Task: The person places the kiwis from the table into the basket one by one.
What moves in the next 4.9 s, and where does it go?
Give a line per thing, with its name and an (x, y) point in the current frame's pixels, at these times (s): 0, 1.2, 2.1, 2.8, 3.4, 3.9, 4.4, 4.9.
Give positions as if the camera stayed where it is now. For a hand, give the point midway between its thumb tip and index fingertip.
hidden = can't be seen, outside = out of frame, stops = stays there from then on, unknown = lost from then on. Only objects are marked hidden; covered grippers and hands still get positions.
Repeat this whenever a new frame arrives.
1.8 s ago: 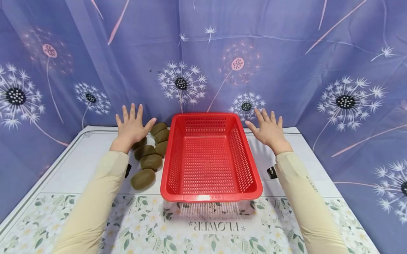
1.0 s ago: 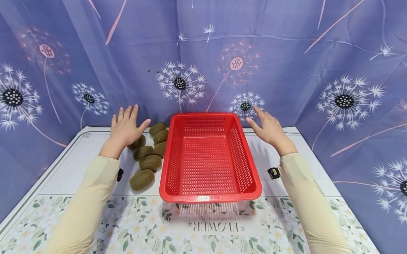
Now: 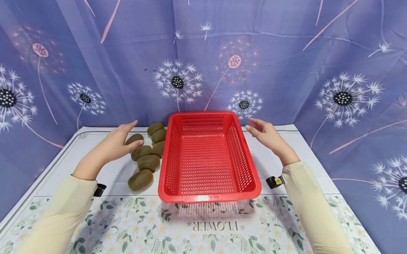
brown kiwi: (140, 181) (140, 181) (142, 183) (140, 176) (145, 157) (172, 139) (202, 135) (220, 153)
left hand: (142, 132) (141, 173) (147, 183) (143, 176) (148, 157) (175, 139) (206, 135) (223, 155)
right hand: (249, 123) (246, 138) stops

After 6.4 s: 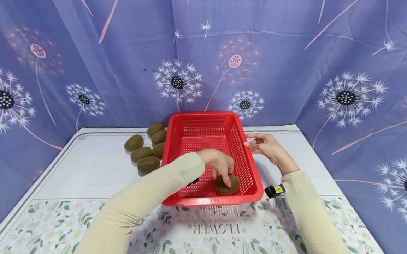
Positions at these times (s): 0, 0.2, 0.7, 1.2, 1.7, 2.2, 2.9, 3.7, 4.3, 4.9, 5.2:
brown kiwi: (148, 164) (148, 164) (148, 164) (148, 164) (148, 164) (148, 164) (148, 164) (146, 167) (147, 168) (145, 163) (143, 153)
left hand: (232, 183) (232, 178) (221, 161) (196, 141) (164, 138) (148, 152) (143, 162) (145, 169) (148, 171) (144, 165) (143, 154)

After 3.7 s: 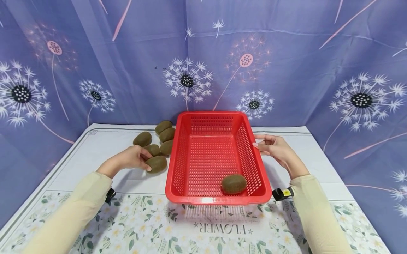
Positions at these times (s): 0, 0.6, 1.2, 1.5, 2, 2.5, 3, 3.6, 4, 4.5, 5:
brown kiwi: (156, 164) (156, 165) (155, 160) (153, 150) (165, 132) (197, 117) (220, 129) (230, 158) (232, 164) (232, 166) (229, 164)
left hand: (154, 166) (156, 168) (153, 162) (152, 151) (164, 133) (195, 119) (217, 131) (226, 158) (230, 163) (229, 164) (229, 158)

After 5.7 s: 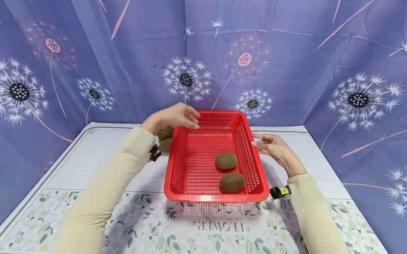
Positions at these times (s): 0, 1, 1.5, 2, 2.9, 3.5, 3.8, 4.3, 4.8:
brown kiwi: (141, 139) (141, 139) (143, 138) (143, 139) (139, 129) (154, 119) (165, 113) (192, 104) (215, 110)
left hand: (201, 123) (143, 132) (143, 135) (143, 138) (141, 131) (155, 120) (166, 113) (194, 104) (217, 112)

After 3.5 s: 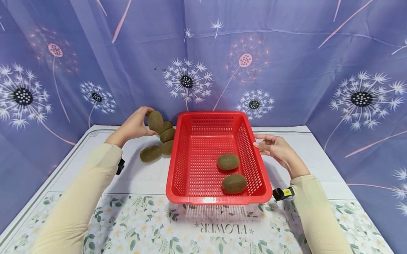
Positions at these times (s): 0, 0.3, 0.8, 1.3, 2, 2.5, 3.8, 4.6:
brown kiwi: (155, 121) (166, 115) (193, 105) (216, 111) (230, 140) (233, 144) stops
left hand: (156, 122) (167, 115) (195, 106) (218, 113) (233, 141) (236, 146) (221, 114) (171, 123)

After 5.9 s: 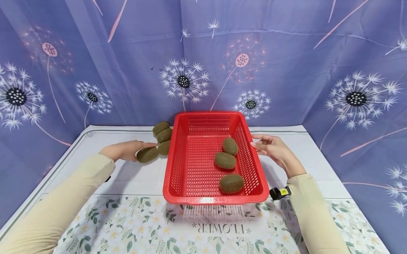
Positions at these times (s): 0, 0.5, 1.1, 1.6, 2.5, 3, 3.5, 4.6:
brown kiwi: (147, 155) (147, 155) (145, 154) (146, 141) (172, 120) (193, 108) (212, 108) (216, 136)
left hand: (148, 152) (148, 153) (146, 153) (148, 141) (175, 121) (197, 111) (215, 111) (218, 142)

